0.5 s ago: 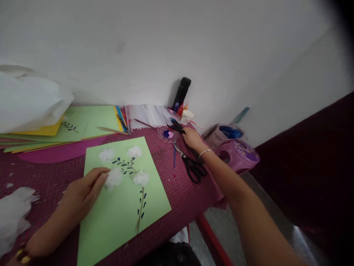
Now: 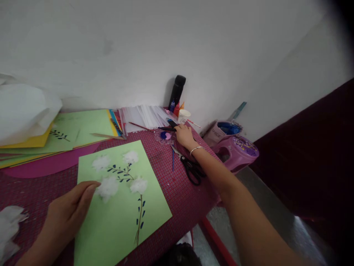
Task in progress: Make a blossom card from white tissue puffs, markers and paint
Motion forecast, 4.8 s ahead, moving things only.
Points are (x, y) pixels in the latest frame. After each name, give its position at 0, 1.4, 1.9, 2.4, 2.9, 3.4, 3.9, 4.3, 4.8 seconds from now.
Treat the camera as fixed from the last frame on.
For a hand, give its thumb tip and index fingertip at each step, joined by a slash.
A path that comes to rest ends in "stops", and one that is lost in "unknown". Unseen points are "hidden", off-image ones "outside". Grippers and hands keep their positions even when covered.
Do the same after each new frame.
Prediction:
black marker: (168, 129) (161, 135) (154, 134) (153, 129) (155, 130) (154, 135) (139, 129) (128, 124) (143, 120)
red paint bottle: (177, 110) (177, 110) (177, 110) (177, 110) (177, 110) (177, 110) (177, 112) (178, 108) (168, 116)
left hand: (94, 187)/(98, 187) (140, 153)/(138, 151) (158, 131)/(156, 138) (156, 128)/(154, 135) (158, 129)/(156, 136) (159, 136)/(153, 140) unknown
right hand: (177, 131)/(175, 130) (163, 148)/(158, 140) (174, 137)/(170, 132) (179, 142)/(173, 140) (187, 163)/(180, 157) (190, 128)/(187, 126) (177, 107)/(180, 104) (178, 100)/(181, 101) (173, 102)/(178, 105)

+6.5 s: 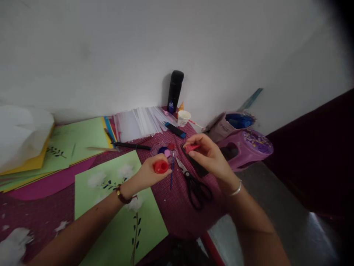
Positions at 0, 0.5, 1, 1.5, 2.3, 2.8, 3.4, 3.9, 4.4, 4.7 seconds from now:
red paint bottle: (160, 167) (156, 167) (146, 150) (167, 136) (165, 139) (161, 140) (155, 147) (145, 164) (155, 187) (159, 188)
red nozzle cap: (190, 148) (184, 169) (180, 185) (180, 186) (180, 186) (180, 186) (180, 186) (180, 186) (181, 177) (171, 188)
left hand: (171, 170)/(165, 169) (169, 168)/(167, 165) (149, 151)/(149, 150) (172, 139)/(169, 137) (170, 140)/(165, 140) (161, 139)/(161, 137) (167, 156)/(161, 153) (155, 166)/(150, 166) (163, 192)/(157, 191) (166, 194)/(162, 192)
right hand: (188, 152)/(188, 143) (179, 187)/(179, 187) (178, 190)/(179, 184) (180, 141)/(177, 138) (173, 139)/(171, 136) (178, 135)/(176, 134) (182, 140)/(179, 138) (181, 182)/(179, 177) (178, 186)/(176, 179) (169, 197)/(164, 190)

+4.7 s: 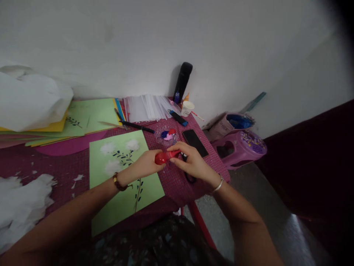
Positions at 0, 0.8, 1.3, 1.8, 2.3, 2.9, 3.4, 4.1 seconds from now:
red paint bottle: (161, 158) (164, 164) (163, 162) (162, 167) (162, 131) (169, 87) (174, 91) (174, 91)
red nozzle cap: (173, 154) (173, 158) (170, 153) (170, 156) (166, 125) (171, 79) (176, 84) (176, 84)
left hand: (166, 163)/(163, 162) (171, 171)/(165, 170) (168, 169)/(165, 167) (166, 185)/(162, 182) (172, 136)/(169, 136) (172, 89)/(170, 89) (172, 94)/(169, 92) (171, 104)/(174, 103)
right hand: (170, 159)/(167, 153) (163, 166)/(170, 158) (166, 157)/(162, 154) (166, 164)/(163, 160) (171, 134)/(169, 127) (177, 137)/(172, 136) (175, 138)/(169, 139) (189, 130)/(185, 129)

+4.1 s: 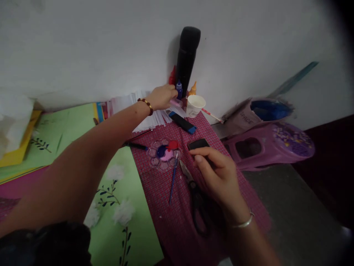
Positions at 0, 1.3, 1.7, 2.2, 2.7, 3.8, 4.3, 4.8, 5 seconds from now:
left hand: (171, 102)/(175, 100) (170, 113)/(171, 110) (167, 90)/(168, 93) (164, 83)/(160, 90) (151, 134)/(140, 144) (31, 186)/(13, 202) unknown
right hand: (195, 157)/(188, 155) (197, 150)/(190, 149) (196, 152)/(189, 153) (199, 151)/(191, 150) (203, 147)/(196, 145) (189, 160)/(184, 156) (178, 168)/(179, 162) (160, 187)/(162, 175) (111, 206)/(116, 197)

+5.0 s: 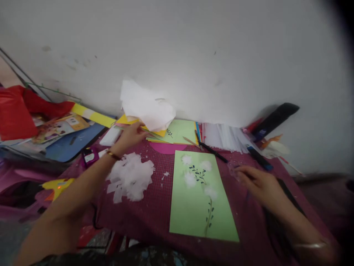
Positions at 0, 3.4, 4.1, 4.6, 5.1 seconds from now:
large white tissue sheet: (148, 107) (150, 110) (150, 113) (162, 117) (162, 117)
small white tissue piece: hidden (321, 74) (269, 165) (237, 183) (256, 205)
left hand: (147, 133)/(146, 127) (184, 108)/(182, 106) (156, 118)/(151, 114) (228, 172)/(223, 161) (247, 190)/(242, 193)
right hand: (237, 175)/(233, 173) (291, 77)/(297, 76) (258, 162)/(256, 161) (238, 184)/(235, 181) (256, 190)/(242, 189)

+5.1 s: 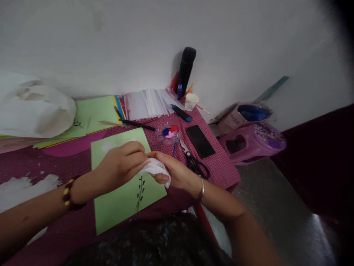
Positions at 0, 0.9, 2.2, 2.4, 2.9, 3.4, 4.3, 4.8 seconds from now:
small white tissue piece: (157, 168) (163, 149) (169, 145) (170, 144) (167, 148) (170, 152) (175, 145) (178, 129)
left hand: (145, 161)/(144, 165) (160, 137)/(158, 143) (162, 142)/(161, 144) (163, 144)/(166, 145) (164, 148)/(158, 151) (161, 154)/(158, 157) (162, 146)/(161, 148) (157, 136)/(159, 138)
right hand: (153, 155)/(146, 160) (160, 146)/(161, 146) (164, 141)/(166, 145) (164, 141)/(168, 141) (162, 154)/(158, 148) (164, 151)/(164, 150) (174, 145)/(172, 145) (175, 129)/(175, 130)

